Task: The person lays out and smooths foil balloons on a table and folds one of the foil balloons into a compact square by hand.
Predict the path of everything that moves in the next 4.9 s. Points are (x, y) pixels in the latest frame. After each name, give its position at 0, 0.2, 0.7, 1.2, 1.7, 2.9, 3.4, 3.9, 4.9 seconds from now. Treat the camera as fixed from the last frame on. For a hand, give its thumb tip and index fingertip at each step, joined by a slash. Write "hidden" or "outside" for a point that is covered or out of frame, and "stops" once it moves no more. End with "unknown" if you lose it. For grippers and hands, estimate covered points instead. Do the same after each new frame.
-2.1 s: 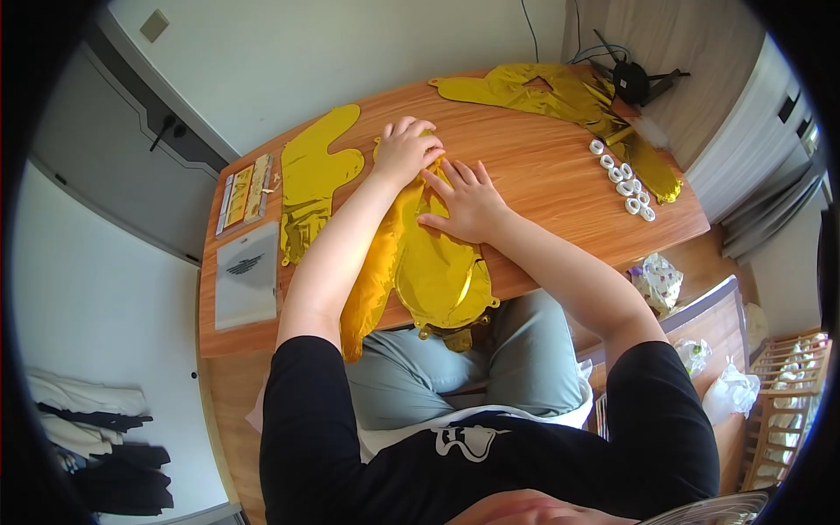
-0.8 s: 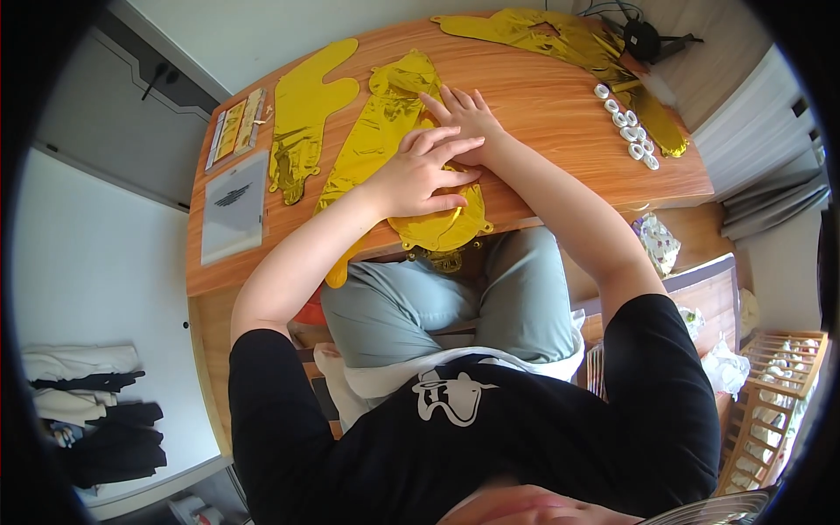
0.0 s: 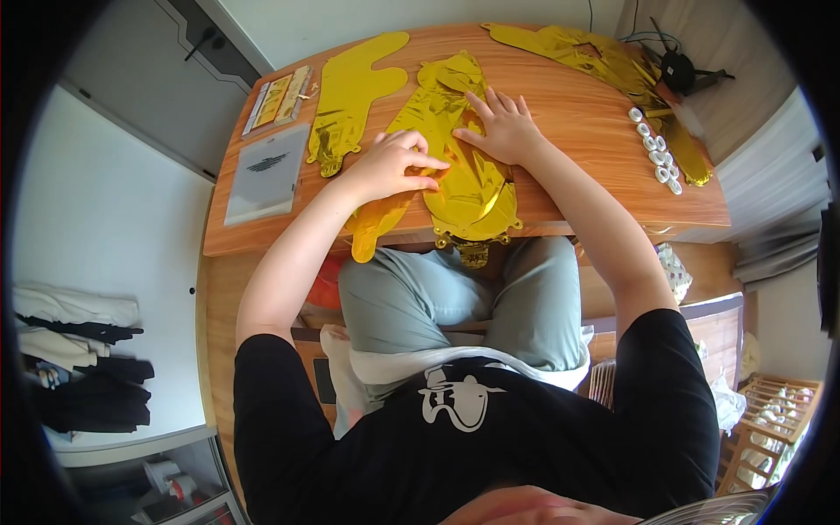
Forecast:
gold foil letter balloon: (446, 151) (450, 149) (450, 141) (458, 133) (453, 149) (457, 154) (455, 153) (457, 153) (439, 154)
left hand: (433, 187)/(442, 168) (437, 183)/(441, 172) (428, 162)/(455, 152) (444, 187)/(465, 182) (439, 221)/(452, 216) (469, 197)/(451, 133) (466, 205)/(452, 122) (463, 226)/(457, 128) (335, 248)/(350, 269)

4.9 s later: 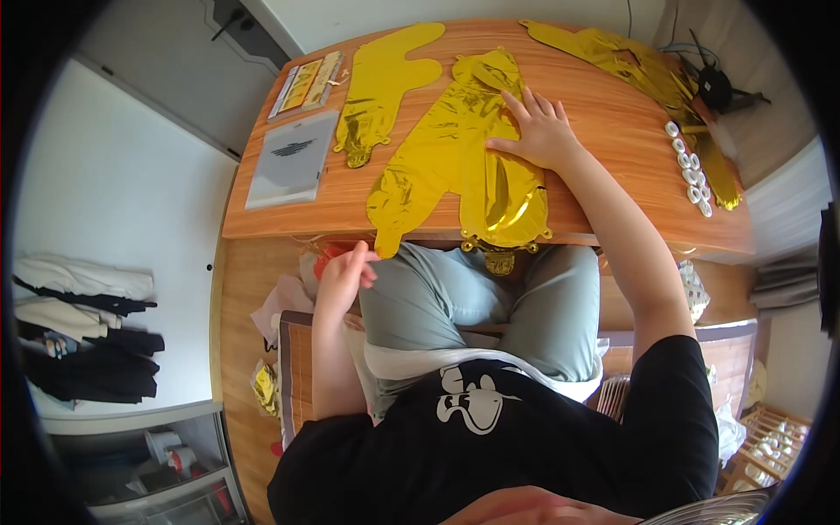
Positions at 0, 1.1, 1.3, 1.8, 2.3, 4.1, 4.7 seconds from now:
gold foil letter balloon: (472, 152) (504, 157) (503, 153) (507, 153) (504, 153) (497, 146) (499, 143)
left hand: (359, 239)/(373, 261) (480, 142)/(485, 129) (480, 157)/(485, 115) (484, 162)/(489, 117) (485, 163)/(498, 121) (458, 124)/(465, 100) (459, 128)/(462, 92)
right hand: (488, 146)/(508, 89) (511, 126)/(507, 90) (512, 122)/(510, 90) (516, 133)/(514, 110) (526, 132)/(516, 102) (490, 203)/(466, 193) (496, 204)/(464, 193)

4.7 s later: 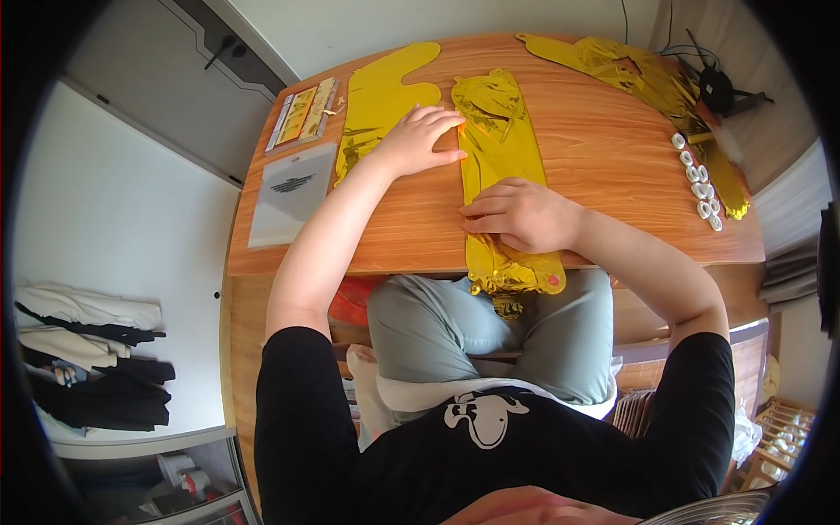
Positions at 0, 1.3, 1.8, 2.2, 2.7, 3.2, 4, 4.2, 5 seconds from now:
gold foil letter balloon: (503, 171) (509, 177) stops
left hand: (460, 155)/(461, 116) (497, 184)/(508, 146) (500, 217)/(508, 142) (506, 214)/(513, 139) (506, 214)/(512, 139) (510, 219)/(512, 140) (498, 195)/(514, 140) (501, 201)/(514, 140) (505, 205)/(512, 138)
right hand: (503, 236)/(470, 228) (496, 249)/(471, 235) (550, 215)/(562, 183) (567, 227)/(562, 194) (565, 239)/(538, 231) (568, 240)/(547, 235) (520, 244)/(500, 208) (528, 248)/(510, 218) (523, 228)/(521, 215)

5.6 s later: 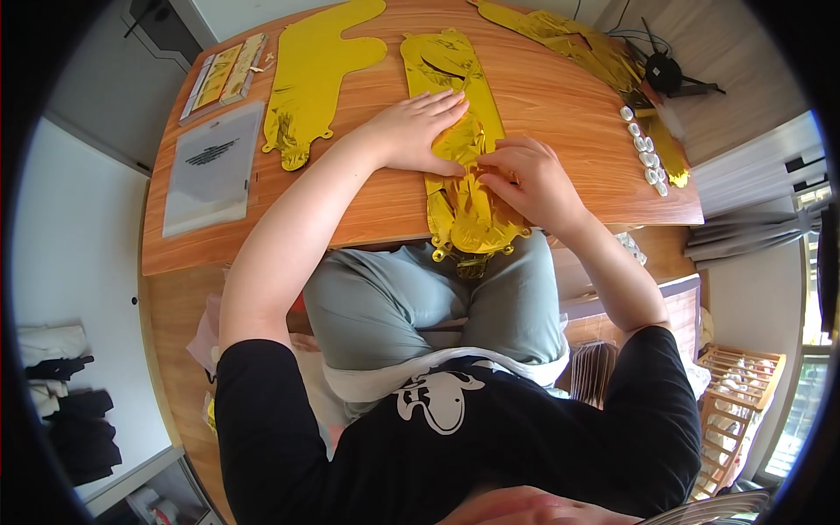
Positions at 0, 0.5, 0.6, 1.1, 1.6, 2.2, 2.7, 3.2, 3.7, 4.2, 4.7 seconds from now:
gold foil letter balloon: (466, 136) (464, 138) (465, 139) (464, 139) (464, 140) (459, 157) (465, 177) (465, 182) stops
left hand: (458, 175)/(461, 101) (453, 173)/(461, 101) (454, 173)/(461, 101) (452, 173)/(462, 101) (452, 171)/(462, 99) (448, 191)/(462, 116) (454, 202)/(465, 126) (432, 274)/(478, 220) (436, 233)/(472, 213) stops
right hand: (488, 184)/(483, 164) (490, 201)/(486, 139) (489, 206)/(485, 134) (490, 222)/(479, 128) (525, 165)/(508, 154) (522, 216)/(499, 183) (509, 232)/(484, 213) (513, 239)/(489, 222) (516, 236)/(499, 219) (519, 236)/(508, 221) (521, 237)/(507, 224)

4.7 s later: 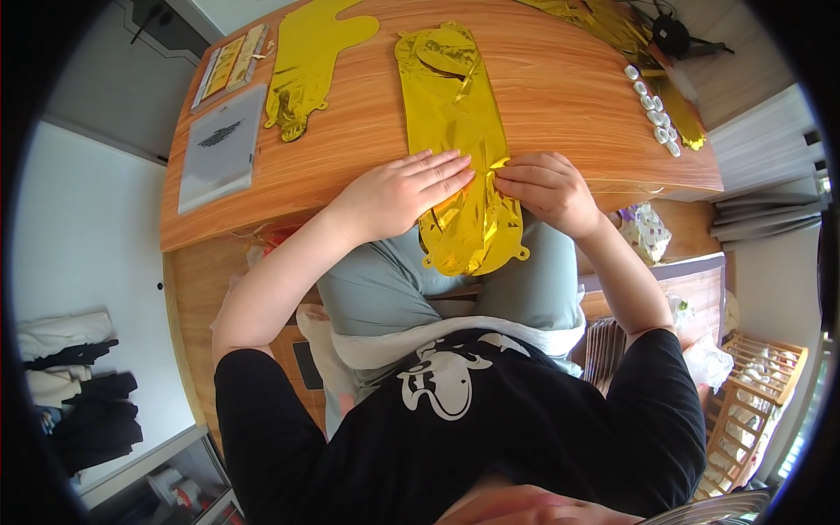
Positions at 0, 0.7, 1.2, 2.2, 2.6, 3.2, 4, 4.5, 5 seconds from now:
gold foil letter balloon: (459, 143) (459, 144) (455, 140) (450, 104) (449, 104) (452, 102) (452, 101) (460, 113) (461, 118)
left hand: (433, 193)/(468, 170) (424, 195)/(470, 172) (433, 181)/(447, 154) (439, 184)/(415, 127) (459, 217)/(454, 166) (461, 210)/(457, 166) (455, 199)/(462, 165) (433, 203)/(443, 181) (421, 209)/(435, 199)
right hand: (519, 195)/(503, 181) (503, 201)/(484, 183) (504, 172)/(485, 151) (471, 137)/(479, 139) (469, 137)/(481, 140) (507, 160)/(511, 129) (525, 163)/(523, 144) (523, 192)/(516, 182) (525, 192)/(526, 188)

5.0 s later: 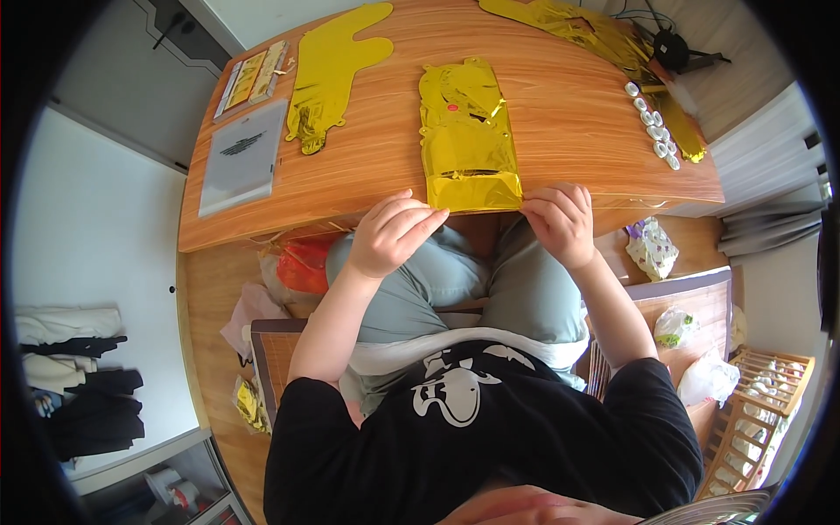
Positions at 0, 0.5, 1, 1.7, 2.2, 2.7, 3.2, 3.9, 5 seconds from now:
gold foil letter balloon: (469, 136) (464, 142) (465, 149) (463, 167) (461, 167) (461, 169) (464, 157) (455, 129) (464, 131)
left hand: (431, 222)/(443, 212) (449, 224)/(435, 140) (440, 199)/(444, 136) (425, 196)/(442, 164) (430, 205)/(444, 168) (410, 204)/(441, 168) (416, 192)/(431, 161) (425, 160)/(400, 109) (469, 164)/(471, 112)
right hand: (529, 207)/(529, 203) (514, 212)/(516, 154) (506, 210)/(491, 146) (513, 197)/(489, 167) (503, 197)/(482, 173) (502, 198)/(479, 175) (507, 180)/(496, 159) (483, 144)/(501, 116) (501, 160)/(514, 128)

